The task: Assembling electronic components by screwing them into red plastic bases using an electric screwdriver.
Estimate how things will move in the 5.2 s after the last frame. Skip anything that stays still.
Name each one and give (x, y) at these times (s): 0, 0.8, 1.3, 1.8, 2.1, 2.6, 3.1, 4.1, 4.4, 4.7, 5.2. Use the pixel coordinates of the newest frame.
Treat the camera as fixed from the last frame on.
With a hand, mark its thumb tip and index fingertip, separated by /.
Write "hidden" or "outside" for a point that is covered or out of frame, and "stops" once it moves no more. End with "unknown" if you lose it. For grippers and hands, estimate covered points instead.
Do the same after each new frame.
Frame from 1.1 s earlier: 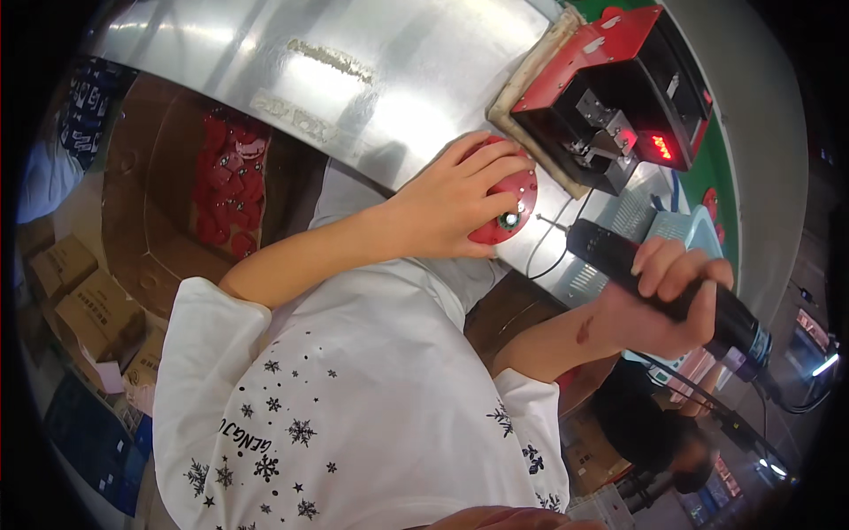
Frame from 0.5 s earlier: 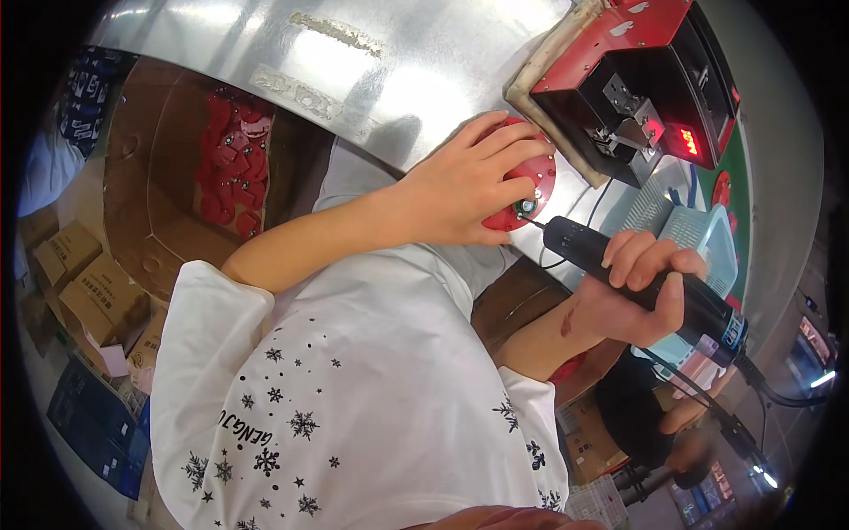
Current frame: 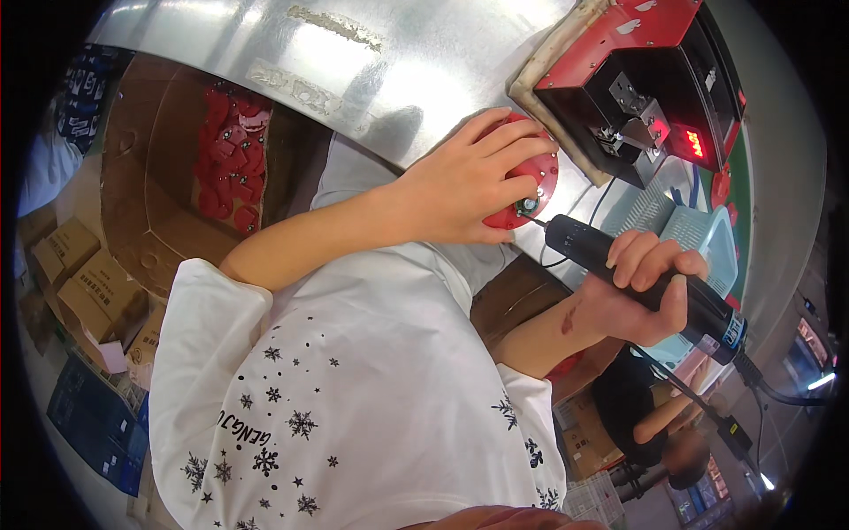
black electric screwdriver: (646, 285) (631, 296) (644, 310) (657, 281) (657, 279) (649, 270) (652, 282) (773, 254) (761, 215) (688, 262) (672, 244)
round red plastic base: (517, 172) (517, 172) (515, 169) (400, 133) (169, 128) hidden hidden hidden hidden hidden hidden
round red plastic base: hidden hidden hidden hidden hidden outside outside (506, 167) (512, 167) (502, 163) (506, 162)
left hand: (508, 227)/(531, 193) (509, 224)/(530, 192) (508, 223)/(529, 191) (424, 194)/(426, 141) (208, 111)/(166, 106) unknown
right hand: (681, 289)/(687, 256) (644, 290)/(643, 271) (668, 327)/(682, 290) (659, 252)/(667, 241) (656, 251)/(668, 241) (650, 240)/(658, 234) (659, 256)/(666, 248) (771, 224)/(771, 189) (797, 201)/(787, 165) (721, 264)/(721, 227) (705, 245)/(705, 211)

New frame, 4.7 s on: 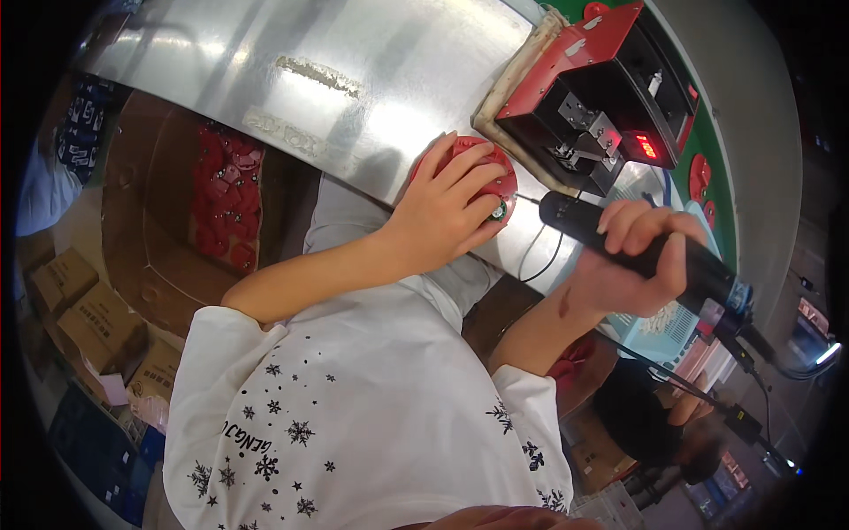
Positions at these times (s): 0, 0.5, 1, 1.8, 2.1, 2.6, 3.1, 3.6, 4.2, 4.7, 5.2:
black electric screwdriver: (647, 252) (632, 239) (619, 236) (713, 231) (708, 216) (640, 281) (613, 264) (598, 277) (598, 282) (594, 279) (636, 367)
round red plastic base: (470, 187) (474, 186) (472, 185) (471, 186) (472, 184) (472, 189) (470, 187) (473, 185) (467, 191) (465, 187) (413, 196)
left hand: (491, 223)/(490, 205) (494, 219)/(486, 207) (495, 218)/(483, 208) (493, 221)/(488, 209) (494, 220)/(488, 207) (481, 248)/(497, 207) (481, 244)/(496, 205) (485, 238)/(497, 204) (483, 238)/(493, 207) (486, 237)/(493, 202) (443, 235)/(448, 198)
right hand: (680, 248)/(675, 214) (665, 235)/(660, 203) (635, 221)/(624, 210) (769, 252)/(765, 199) (732, 220)/(724, 170) (680, 285)/(682, 250) (644, 261)/(640, 229) (601, 263)/(601, 251) (584, 261)/(594, 239) (590, 265)/(597, 239) (651, 421)/(666, 354)

